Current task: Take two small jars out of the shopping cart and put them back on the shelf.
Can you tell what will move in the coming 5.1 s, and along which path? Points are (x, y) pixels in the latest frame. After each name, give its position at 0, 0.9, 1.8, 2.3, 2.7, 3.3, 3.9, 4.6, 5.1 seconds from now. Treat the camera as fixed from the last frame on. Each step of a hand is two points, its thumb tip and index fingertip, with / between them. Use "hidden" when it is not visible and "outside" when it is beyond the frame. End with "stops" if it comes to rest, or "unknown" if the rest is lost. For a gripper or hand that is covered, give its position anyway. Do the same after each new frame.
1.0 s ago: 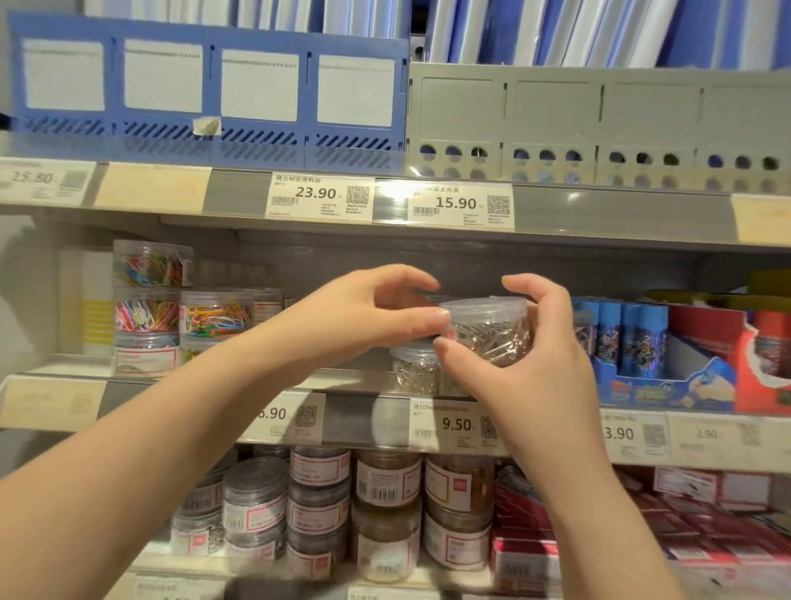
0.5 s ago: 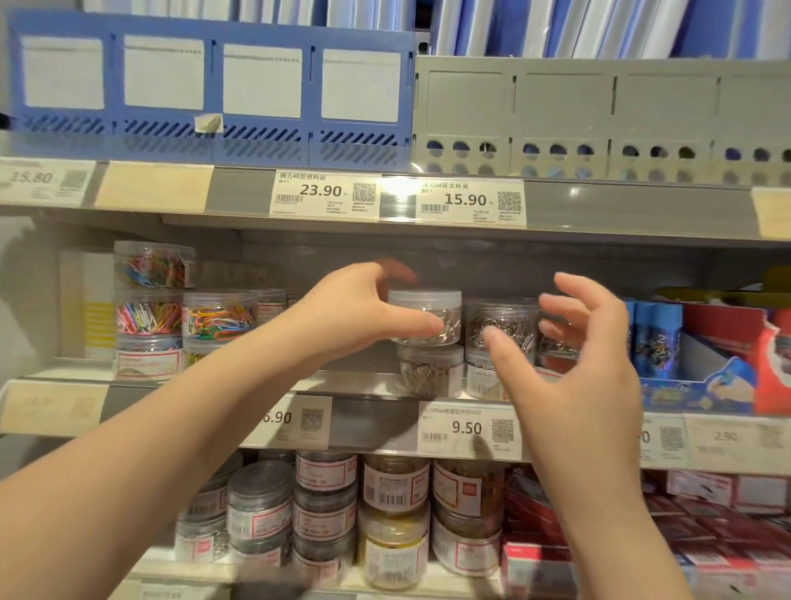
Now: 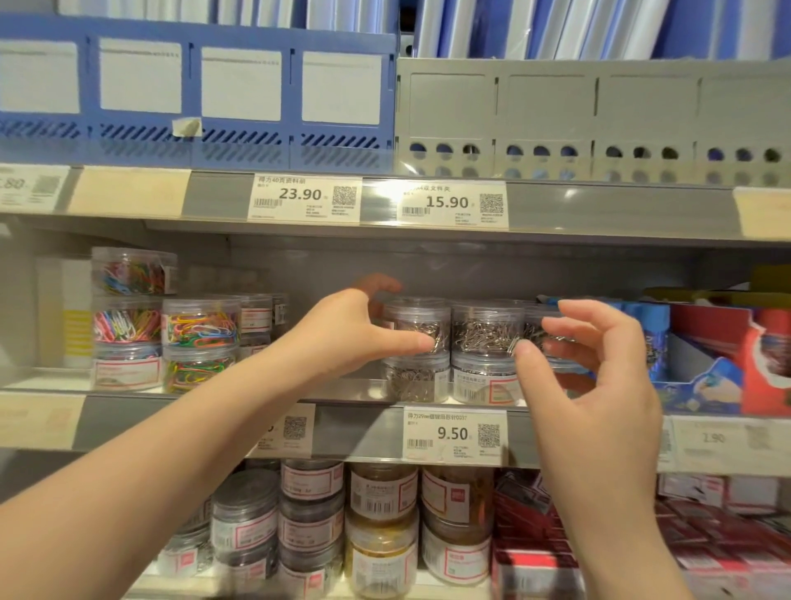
left hand: (437, 336)/(412, 282) (440, 351)/(414, 287) (583, 556)/(613, 549) unknown
right hand: (515, 342)/(553, 306) (509, 353)/(544, 316) (673, 563)/(658, 476) unknown

